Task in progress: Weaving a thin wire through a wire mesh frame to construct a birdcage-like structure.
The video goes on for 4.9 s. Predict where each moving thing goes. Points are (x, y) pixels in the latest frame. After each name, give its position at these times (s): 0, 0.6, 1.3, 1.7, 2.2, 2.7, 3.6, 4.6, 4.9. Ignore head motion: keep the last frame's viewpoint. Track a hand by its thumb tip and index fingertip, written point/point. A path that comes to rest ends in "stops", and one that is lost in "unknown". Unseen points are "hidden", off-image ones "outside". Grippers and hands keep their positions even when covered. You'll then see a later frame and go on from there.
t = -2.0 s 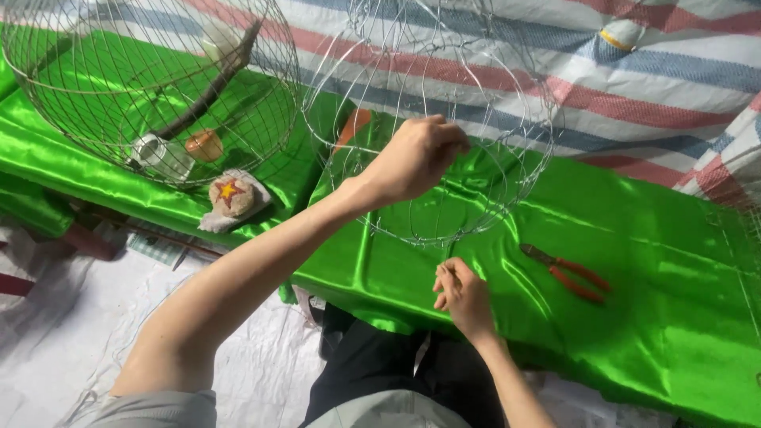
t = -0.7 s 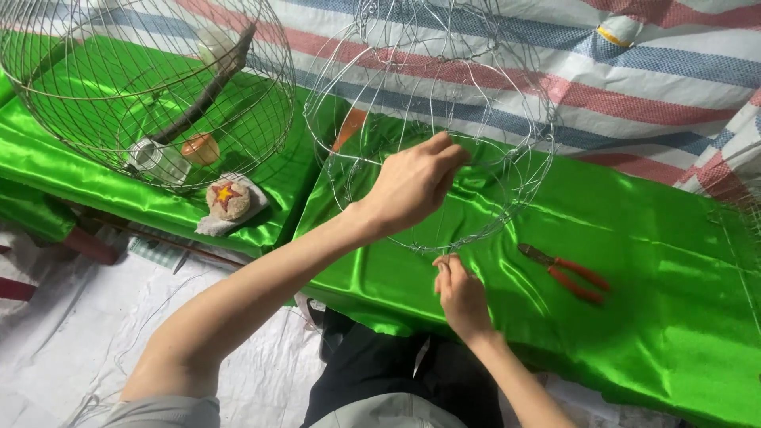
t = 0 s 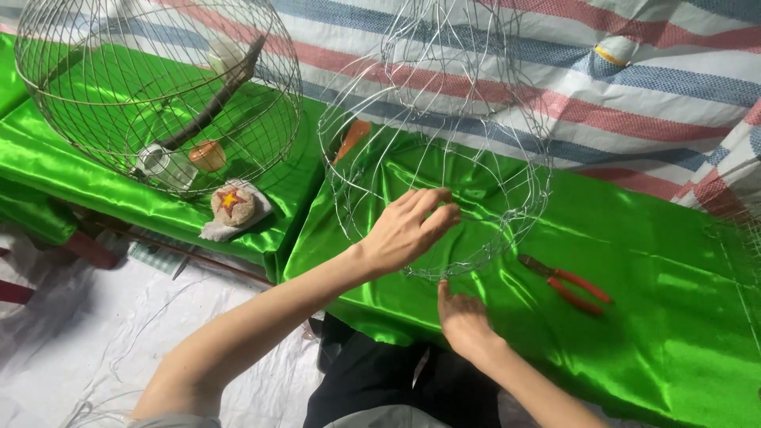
silver wire cage frame: (436, 140) (437, 138) (432, 103) (437, 90) (433, 86) (437, 85) (430, 82) stops
thin wire strand: (445, 276) (446, 278) hidden hidden (414, 125) (429, 144) (432, 213) (435, 220) (426, 225)
left hand: (452, 223)/(454, 208) (454, 220)/(459, 212) (440, 122)/(437, 120) (451, 107)/(447, 80) (416, 215)/(380, 141) (429, 208)/(425, 198) (419, 195)/(424, 195) (424, 197)/(423, 204) (422, 198)/(424, 204)
right hand: (453, 312)/(442, 278) (441, 307)/(455, 288) (456, 120)/(444, 109) (468, 98)/(452, 86) (456, 78)/(443, 73) (458, 65)/(442, 64) (466, 235)/(470, 225) (441, 239)/(441, 251) (430, 265)/(431, 254)

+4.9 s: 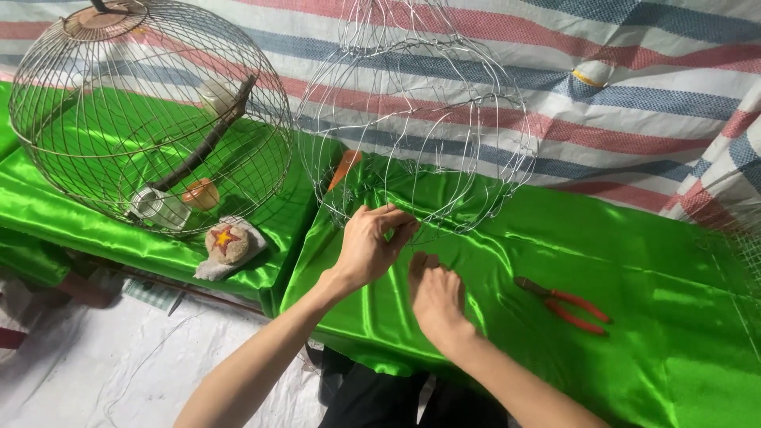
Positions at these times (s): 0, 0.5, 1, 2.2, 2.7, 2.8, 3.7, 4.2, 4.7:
silver wire cage frame: (415, 117) (415, 117) (411, 124) (405, 125) (404, 125) (404, 124) (403, 124) (407, 128) (411, 133)
thin wire strand: (421, 247) (413, 277) (408, 313) (444, 273) (462, 342) (460, 341) (478, 332) (465, 314) (486, 340)
left hand: (414, 225)/(416, 231) (417, 218)/(417, 221) (417, 214)/(418, 217) (424, 221)/(428, 226) (412, 232)/(440, 190) (410, 230)/(443, 189) (413, 233)/(445, 203) (416, 229)/(445, 208) (422, 242)/(445, 207)
right hand: (426, 287)/(427, 276) (422, 297)/(420, 295) (431, 371)/(423, 362) (439, 254)/(436, 236) (450, 259)/(456, 232) (450, 255)/(454, 230) (459, 288)/(459, 236) (455, 302)/(444, 254) (455, 309)/(446, 291)

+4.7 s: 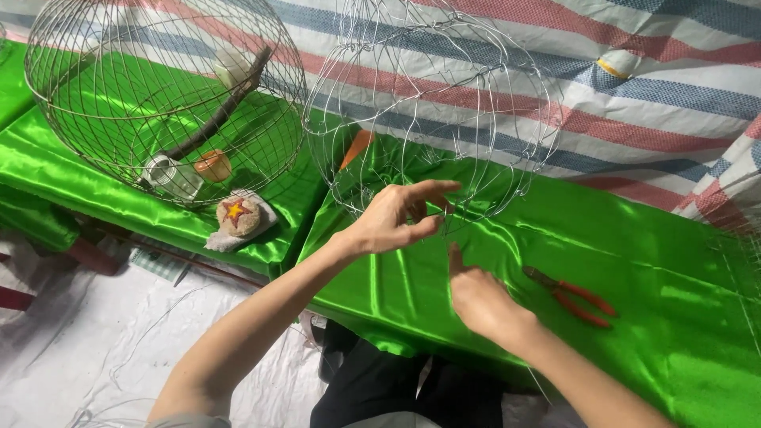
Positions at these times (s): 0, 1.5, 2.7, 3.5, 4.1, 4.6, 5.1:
silver wire cage frame: (432, 109) (444, 120) (447, 112) (441, 122) stops
thin wire strand: (493, 321) (441, 287) (509, 327) (502, 326) (503, 330) (505, 324) (498, 335)
left hand: (436, 221)/(461, 187) (441, 225)/(453, 218) (429, 217)/(457, 161) (433, 253)/(434, 242) (414, 248)/(424, 242) (427, 236)/(436, 234) (429, 240)/(441, 237)
right hand: (464, 289)/(455, 272) (458, 315)/(463, 320) (460, 212)/(466, 205) (453, 228)/(467, 219) (464, 225)/(476, 215) (458, 223)/(472, 210) (468, 233)/(475, 222)

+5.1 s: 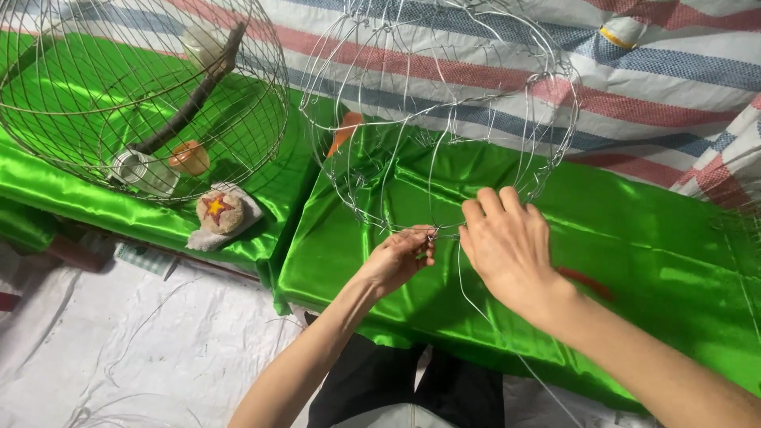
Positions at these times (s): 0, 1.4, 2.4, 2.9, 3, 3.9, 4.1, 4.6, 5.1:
thin wire strand: (499, 333) (505, 326) (502, 326) (491, 327) (486, 325) (432, 331) (430, 332) (425, 331) (437, 325)
left hand: (425, 233)/(437, 229) (408, 227)/(419, 228) (409, 231)/(416, 222) (436, 250)/(459, 253) (442, 253)/(465, 252) (424, 255)/(444, 257) (422, 259)/(441, 259) (421, 263)/(436, 248) (404, 224)/(398, 205)
right hand: (466, 226)/(473, 214) (452, 216)/(446, 185) (456, 218)/(451, 194) (459, 213)/(452, 192) (457, 214)/(450, 193) (458, 215)/(461, 213) (453, 216)/(459, 217) (458, 221)/(460, 227) (461, 192)/(454, 201)

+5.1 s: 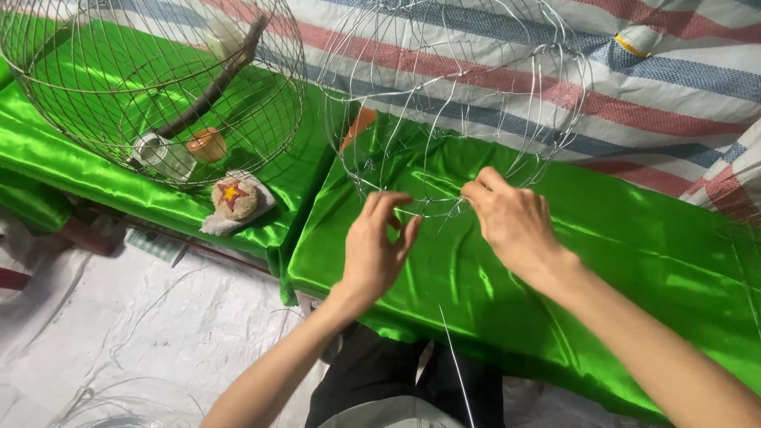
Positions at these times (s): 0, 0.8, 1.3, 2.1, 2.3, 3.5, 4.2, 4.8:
silver wire cage frame: (454, 93) (451, 82) (431, 76) (436, 83) (432, 83) (434, 95) stops
thin wire strand: (444, 319) (437, 303) (496, 300) (524, 291) (537, 294) (509, 309) (526, 321) (494, 316)
left hand: (416, 218)/(411, 199) (432, 195)/(442, 172) (446, 181)/(456, 181) (436, 185)/(443, 187) (435, 191)/(441, 194) (446, 193)/(446, 200) (448, 177)/(430, 191) (446, 189)/(443, 188)
right hand: (473, 190)/(465, 198) (470, 172)/(465, 175) (486, 209)/(497, 191) (472, 197)/(462, 193) (473, 200)/(462, 196) (479, 202)/(460, 196) (455, 201)/(450, 204) (451, 217)/(443, 211)

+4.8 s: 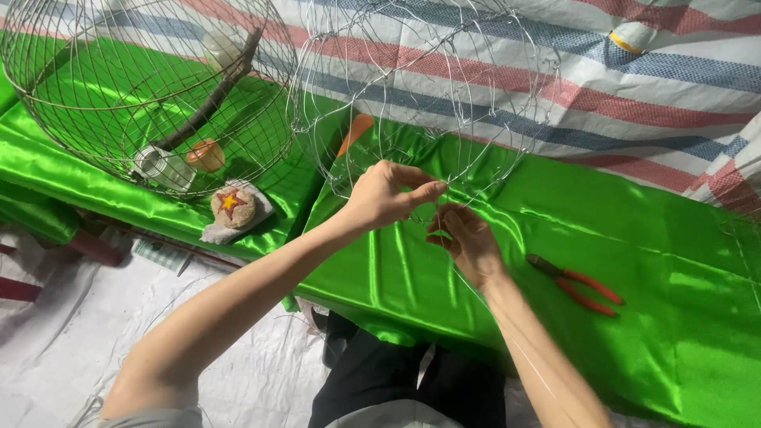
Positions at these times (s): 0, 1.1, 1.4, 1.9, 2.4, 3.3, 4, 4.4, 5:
thin wire strand: (493, 315) (399, 306) (414, 307) (492, 311) (539, 298) (524, 307) (536, 309) (529, 306) (537, 311)
left hand: (439, 187)/(437, 187) (438, 176)/(437, 185) (437, 174)/(437, 179) (445, 174)/(442, 177) (440, 173)/(444, 182) (442, 189)/(446, 189) (448, 194)/(454, 190) stops
right hand: (449, 216)/(440, 211) (450, 210)/(454, 204) (460, 204)/(446, 195) (453, 252)/(442, 231) (478, 247)/(464, 225) (445, 233)/(440, 209) (448, 237)/(443, 216) (468, 218)/(443, 217) (474, 219)/(456, 208)

